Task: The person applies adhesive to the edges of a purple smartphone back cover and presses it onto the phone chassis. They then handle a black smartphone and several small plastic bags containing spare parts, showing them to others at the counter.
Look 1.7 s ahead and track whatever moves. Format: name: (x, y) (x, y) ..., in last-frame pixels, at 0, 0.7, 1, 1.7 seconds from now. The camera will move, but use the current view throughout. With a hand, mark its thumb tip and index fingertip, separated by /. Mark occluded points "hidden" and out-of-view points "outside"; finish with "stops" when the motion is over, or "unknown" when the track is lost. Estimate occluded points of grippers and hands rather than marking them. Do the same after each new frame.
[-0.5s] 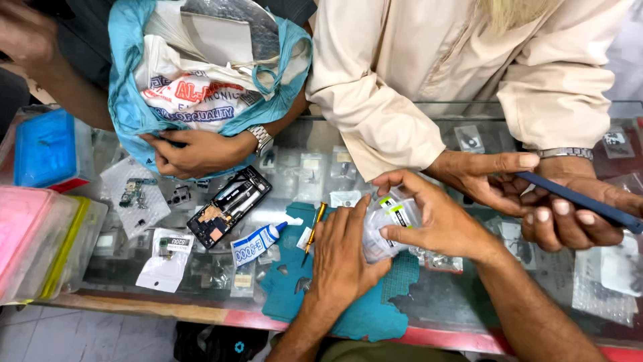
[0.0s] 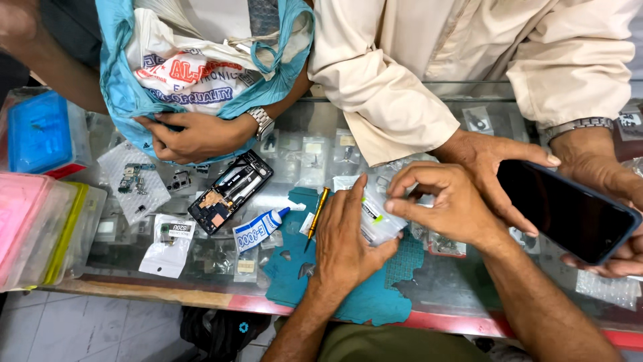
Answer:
small clear plastic parts bag with green and white label: (378, 216) (391, 238) (399, 259) hidden
left hand: (394, 240)/(360, 174) (368, 216)/(367, 210) (386, 241)/(379, 239) (430, 282)/(431, 268)
right hand: (388, 215)/(391, 201) (400, 224)/(397, 203) (415, 245)/(416, 237) outside/(547, 353)

